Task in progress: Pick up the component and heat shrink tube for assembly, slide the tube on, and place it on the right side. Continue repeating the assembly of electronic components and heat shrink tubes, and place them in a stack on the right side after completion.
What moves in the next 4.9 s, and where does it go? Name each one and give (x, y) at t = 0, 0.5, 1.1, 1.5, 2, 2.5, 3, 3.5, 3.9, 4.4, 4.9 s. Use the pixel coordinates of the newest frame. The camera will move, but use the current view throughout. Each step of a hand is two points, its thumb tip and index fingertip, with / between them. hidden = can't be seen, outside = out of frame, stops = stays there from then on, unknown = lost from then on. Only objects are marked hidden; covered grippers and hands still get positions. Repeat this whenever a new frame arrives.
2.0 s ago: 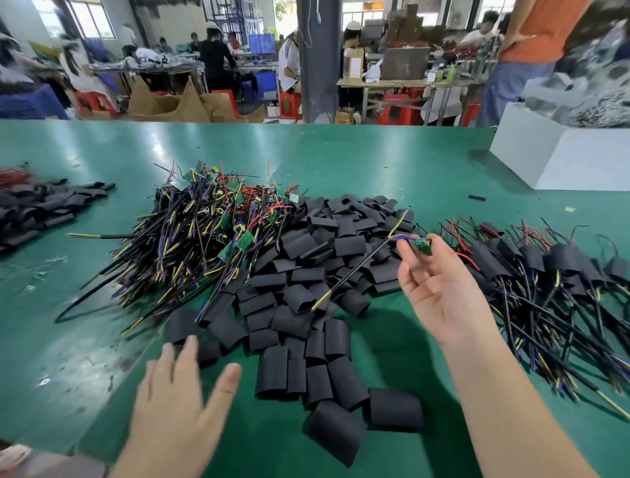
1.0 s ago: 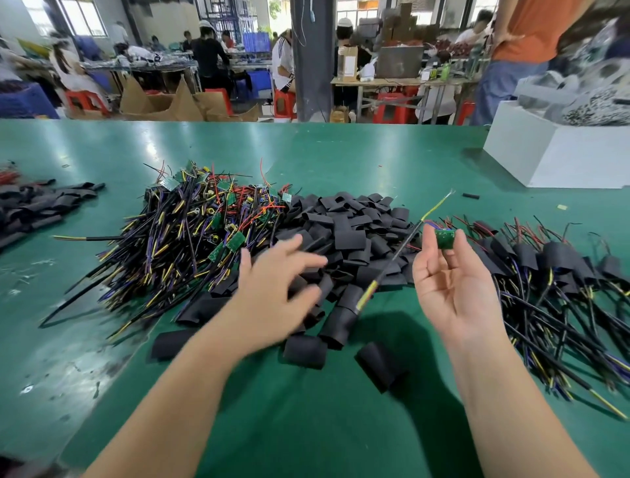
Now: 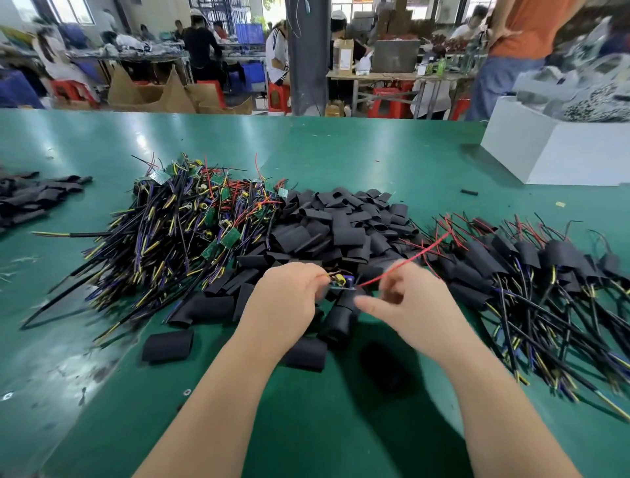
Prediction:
small circuit board with wires: (341, 281) (326, 263) (335, 263) (335, 265) (336, 265) (329, 260) (323, 253) (343, 263) (353, 267) (348, 266) (354, 268)
black heat shrink tube: (382, 366) (374, 345) (452, 242) (460, 235) (464, 231) (472, 232) (466, 231) (378, 259) (391, 255) (387, 261) (380, 267)
left hand: (322, 271)/(323, 283) (300, 257)/(307, 258) (307, 250)/(317, 248) (307, 250)/(318, 249) (308, 251)/(318, 249) (301, 247)/(311, 246) (294, 243)/(305, 241) (317, 253)/(328, 244) (330, 265)/(343, 266) (326, 259)/(337, 272) (333, 266)/(345, 269)
right hand: (351, 302)/(382, 294) (365, 357)/(364, 322) (466, 236)/(457, 248) (472, 232)/(461, 238) (479, 228)/(454, 230) (489, 225)/(457, 215) (485, 223)/(459, 209) (373, 265)/(369, 247) (388, 267)/(390, 242) (382, 274)/(382, 250) (374, 277)/(376, 258)

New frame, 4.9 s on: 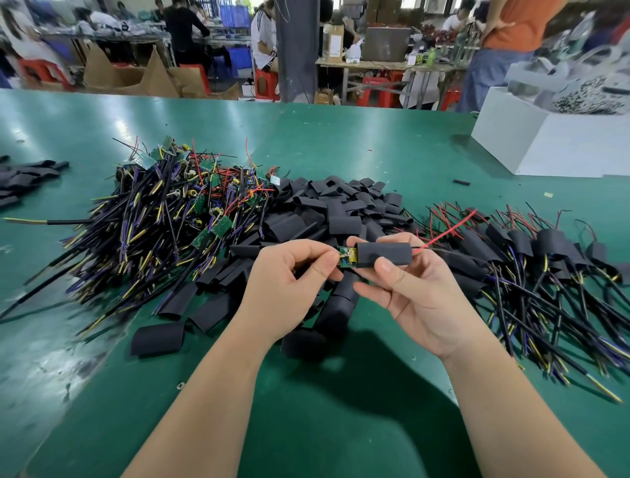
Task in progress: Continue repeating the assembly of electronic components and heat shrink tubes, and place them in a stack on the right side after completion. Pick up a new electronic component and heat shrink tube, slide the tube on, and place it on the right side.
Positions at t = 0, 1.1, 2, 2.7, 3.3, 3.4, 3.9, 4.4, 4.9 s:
small circuit board with wires: (354, 256) (407, 235) hidden hidden hidden hidden hidden hidden hidden
black heat shrink tube: (384, 254) (410, 235) hidden hidden hidden hidden hidden hidden hidden
small circuit board with wires: hidden hidden hidden (367, 250) (334, 249) (333, 249) (324, 243) (318, 240) (310, 234)
black heat shrink tube: (335, 315) (335, 315) (335, 315) (335, 315) (335, 315) (338, 306) (396, 269) (454, 230) (465, 227)
left hand: (333, 254)/(345, 257) (338, 252)/(331, 256) (202, 243)/(199, 241) (319, 256)/(329, 241) (318, 251)/(319, 253) (316, 251)/(316, 253) (301, 241)/(309, 242) (293, 236)/(307, 234) (284, 232)/(299, 230)
right hand: (376, 265)/(377, 245) (400, 237)/(403, 231) (430, 254)/(417, 241) (387, 247)/(379, 237) (334, 292)/(350, 287) (315, 317)/(349, 299) (377, 280)/(395, 269) (473, 219)/(457, 220) (502, 222)/(453, 208)

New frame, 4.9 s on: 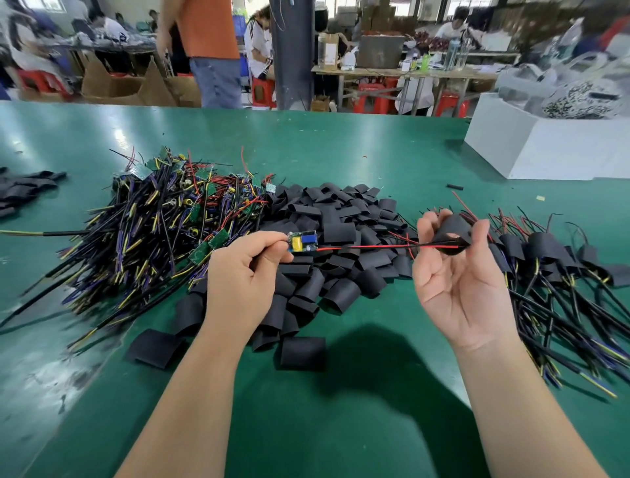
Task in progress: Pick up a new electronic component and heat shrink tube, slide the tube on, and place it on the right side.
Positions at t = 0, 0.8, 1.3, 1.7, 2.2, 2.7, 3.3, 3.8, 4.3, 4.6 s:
small circuit board with wires: (303, 241) (345, 260) (355, 265) (350, 269) (350, 264) (466, 259) hidden hidden hidden hidden
black heat shrink tube: (452, 234) (383, 250) (365, 262) (354, 269) (352, 263) (466, 259) hidden hidden hidden hidden
small circuit board with wires: hidden hidden hidden (218, 240) (218, 240) (218, 240) (216, 243) (225, 210) (299, 252) (308, 261)
left hand: (278, 240)/(292, 238) (325, 259)/(338, 260) (332, 271)/(339, 276) (331, 278)/(335, 280) (336, 276)/(311, 208) (212, 265)/(200, 242) (221, 248)/(210, 234) (215, 213)/(214, 199) (286, 258)/(286, 216) (294, 266)/(297, 248)
right hand: (488, 228)/(441, 215) (383, 257)/(384, 238) (366, 269)/(373, 254) (346, 274)/(359, 262) (342, 269)/(361, 229) (462, 263)/(456, 244) (416, 262)/(407, 250) (378, 274)/(366, 266) (292, 339)/(297, 312) (296, 362)/(304, 338)

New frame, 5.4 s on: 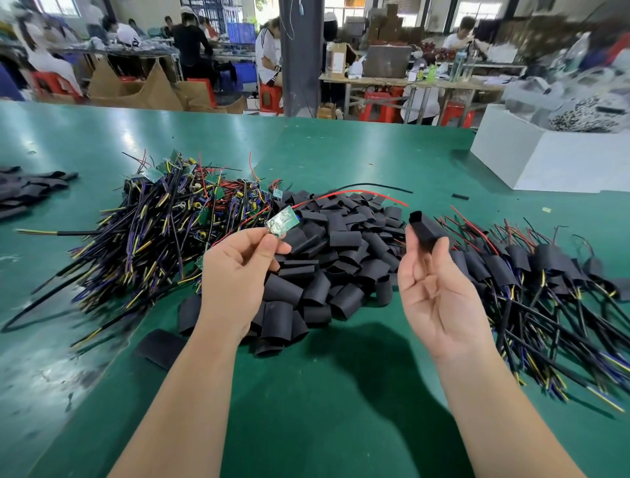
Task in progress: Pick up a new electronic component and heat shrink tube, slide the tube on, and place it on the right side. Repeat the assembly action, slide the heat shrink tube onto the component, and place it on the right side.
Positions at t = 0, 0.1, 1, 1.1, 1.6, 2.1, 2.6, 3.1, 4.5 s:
small circuit board with wires: (282, 222) (287, 224) (349, 282) (347, 279) (324, 271) (322, 297) (313, 282) (325, 274) (340, 280)
black heat shrink tube: (426, 230) (424, 230) (392, 286) (394, 285) (387, 299) (434, 246) (437, 247) (356, 272) (343, 278)
left hand: (268, 236)/(282, 234) (271, 238)/(284, 237) (331, 287)/(338, 278) (327, 283)/(336, 276) (306, 270)/(318, 262) (305, 292)/(318, 290) (291, 279)/(304, 272) (307, 274)/(319, 270) (315, 268)/(307, 270)
right hand: (438, 242)/(424, 231) (433, 243)/(421, 229) (360, 273)/(360, 276) (361, 270)/(361, 274) (368, 291)/(371, 263) (450, 237)/(422, 232) (452, 232)/(415, 224) (351, 286)/(358, 256) (339, 298)/(343, 267)

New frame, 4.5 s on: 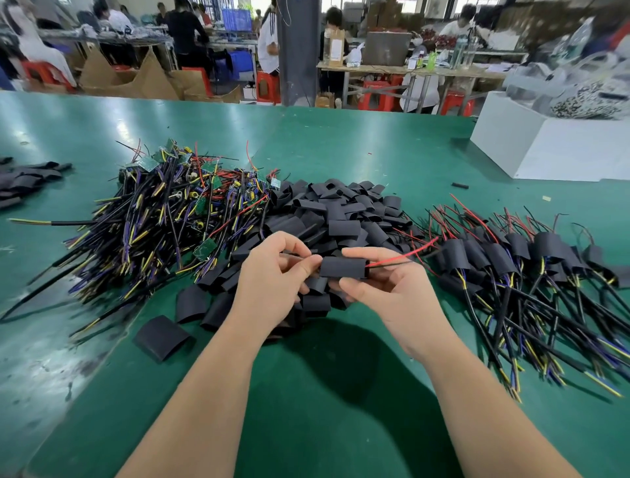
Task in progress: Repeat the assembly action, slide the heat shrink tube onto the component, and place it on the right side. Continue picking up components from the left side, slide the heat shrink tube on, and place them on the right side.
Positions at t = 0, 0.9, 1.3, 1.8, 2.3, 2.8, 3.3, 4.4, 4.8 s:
small circuit board with wires: (340, 267) (350, 261) (350, 270) (360, 260) (512, 232) hidden hidden hidden hidden
black heat shrink tube: (343, 267) (366, 262) (355, 270) (363, 261) (512, 232) hidden hidden hidden hidden
small circuit board with wires: (205, 249) (205, 249) (205, 249) (205, 249) (205, 247) (208, 250) (247, 229) (300, 267) (296, 240)
black heat shrink tube: hidden hidden hidden hidden hidden hidden hidden (388, 267) (435, 242)
left hand: (314, 257)/(306, 259) (332, 263)/(336, 253) (329, 276)/(327, 272) (340, 268)/(345, 269) (210, 246)/(205, 225) (211, 246)/(201, 238) (256, 227)/(240, 203) (286, 269)/(291, 245) (273, 242)/(283, 219)
right hand: (338, 287)/(342, 256) (364, 274)/(357, 246) (344, 280)/(347, 251) (353, 271)/(371, 226) (499, 245)/(515, 212) (438, 253)/(433, 231) (341, 286)/(330, 266) (374, 277)/(398, 285) (429, 234)/(429, 233)

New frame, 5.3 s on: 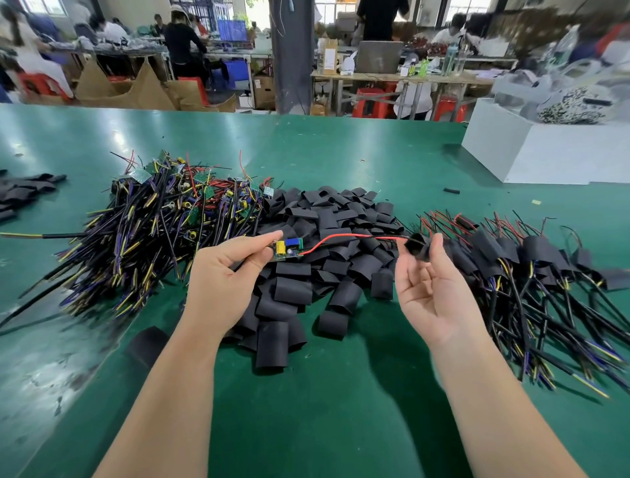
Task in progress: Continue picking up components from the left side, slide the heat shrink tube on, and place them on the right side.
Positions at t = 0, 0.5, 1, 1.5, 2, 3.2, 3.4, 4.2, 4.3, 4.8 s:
small circuit board with wires: (288, 247) (287, 248) (283, 249) (282, 250) (298, 259) (330, 267) (340, 269) (343, 277) (368, 253) (484, 228)
black heat shrink tube: (419, 245) (412, 239) (420, 236) (418, 237) (408, 241) (356, 265) (349, 269) (348, 276) (372, 253) (486, 227)
left hand: (267, 249)/(280, 227) (266, 249)/(277, 230) (264, 249)/(273, 233) (263, 251)/(277, 239) (280, 258)/(293, 246) (315, 268)/(326, 250) (317, 268)/(327, 252) (324, 279)/(305, 250) (314, 261)/(294, 239) (209, 267)/(205, 257)
right hand: (433, 235)/(416, 245) (439, 230)/(414, 235) (426, 236)/(422, 216) (428, 232)/(412, 216) (409, 243)/(413, 226) (346, 276)/(351, 257) (339, 281)/(342, 258) (335, 279)/(355, 235) (360, 258)/(370, 236) (484, 237)/(486, 224)

